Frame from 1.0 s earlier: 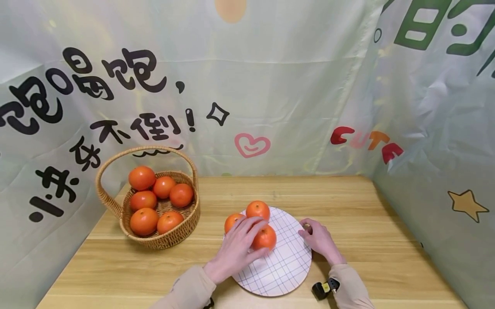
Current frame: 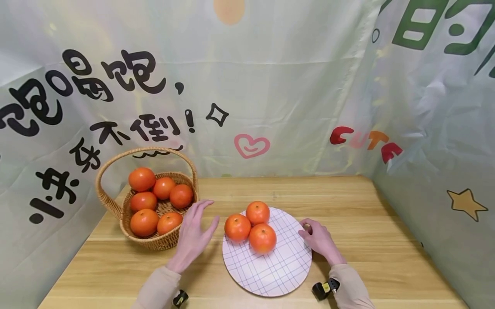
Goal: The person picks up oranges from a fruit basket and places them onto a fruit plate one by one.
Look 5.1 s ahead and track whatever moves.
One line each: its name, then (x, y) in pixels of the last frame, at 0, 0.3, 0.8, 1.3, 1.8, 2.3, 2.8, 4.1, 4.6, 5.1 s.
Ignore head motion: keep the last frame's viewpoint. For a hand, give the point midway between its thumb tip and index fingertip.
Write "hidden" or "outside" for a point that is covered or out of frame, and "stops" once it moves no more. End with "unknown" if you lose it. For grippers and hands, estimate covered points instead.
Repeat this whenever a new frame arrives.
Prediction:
orange: (181, 196) (181, 196) (181, 196) (181, 196) (181, 196) (183, 195) (182, 195) (180, 198) (183, 198) (192, 201)
left hand: (219, 210) (210, 208) (194, 200) (186, 197) (189, 196) (191, 196) (191, 196) (184, 196) (187, 197) (201, 198)

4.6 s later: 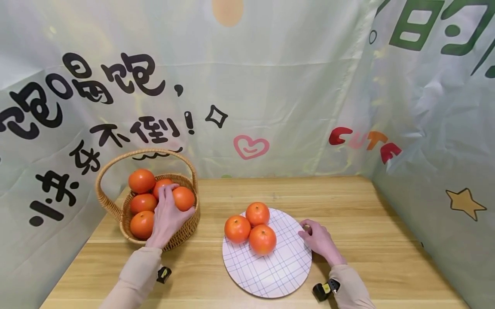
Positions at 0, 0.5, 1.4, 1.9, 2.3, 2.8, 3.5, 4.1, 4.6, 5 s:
orange: (183, 199) (192, 202) (207, 206) (213, 210) (217, 214) (222, 218) (227, 222) (228, 224) (230, 227) (231, 228)
left hand: (187, 199) (201, 200) (214, 202) (221, 208) (226, 214) (231, 218) (237, 222) (238, 225) (240, 228) (241, 230)

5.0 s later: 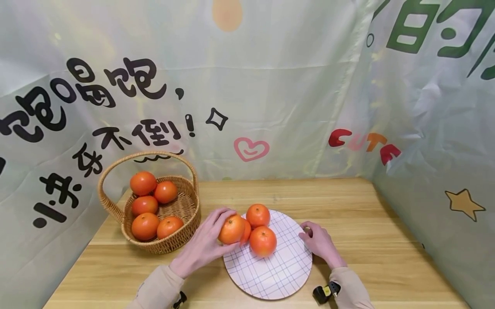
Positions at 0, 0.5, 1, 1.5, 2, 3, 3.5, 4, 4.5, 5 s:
orange: (231, 229) (232, 230) (233, 230) (234, 233) (237, 239) (242, 257) stops
left hand: (241, 231) (242, 232) (243, 232) (244, 234) (248, 242) (253, 260) stops

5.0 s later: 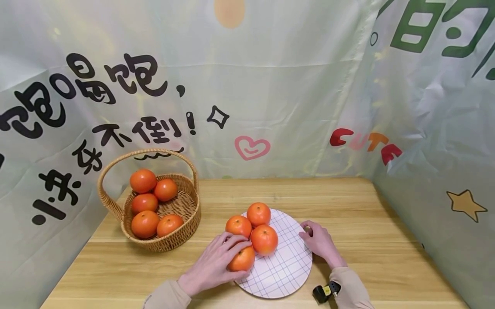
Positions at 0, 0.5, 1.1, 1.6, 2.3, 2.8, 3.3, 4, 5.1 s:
left hand: (254, 260) (254, 260) (245, 245) (231, 235) (216, 226) (207, 220) (194, 215) (177, 214) (184, 217)

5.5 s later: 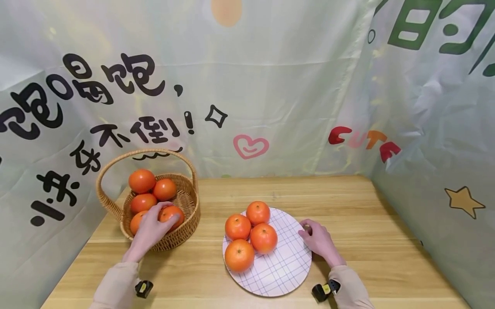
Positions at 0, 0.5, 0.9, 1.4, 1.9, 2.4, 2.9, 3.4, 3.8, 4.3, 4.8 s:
orange: (170, 218) (169, 214) (177, 214) (190, 219) (200, 224) (212, 227) (225, 232) (237, 236) (248, 242) (258, 252) (264, 261)
left hand: (178, 210) (176, 208) (185, 209) (199, 215) (209, 220) (223, 226) (236, 232) (249, 236) (259, 243) (268, 254) (275, 264)

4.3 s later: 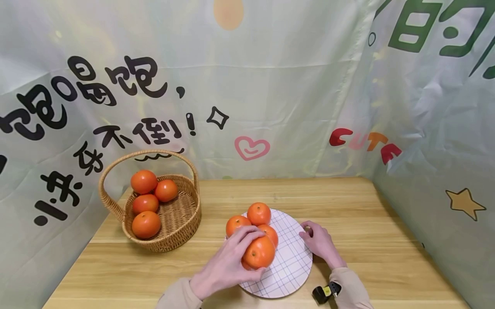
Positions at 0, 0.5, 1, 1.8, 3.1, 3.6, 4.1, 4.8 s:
orange: (258, 252) (265, 261) (267, 265) (269, 269) stops
left hand: (269, 255) (276, 265) (279, 269) (281, 273) (280, 274) (280, 271) (280, 270) (277, 262)

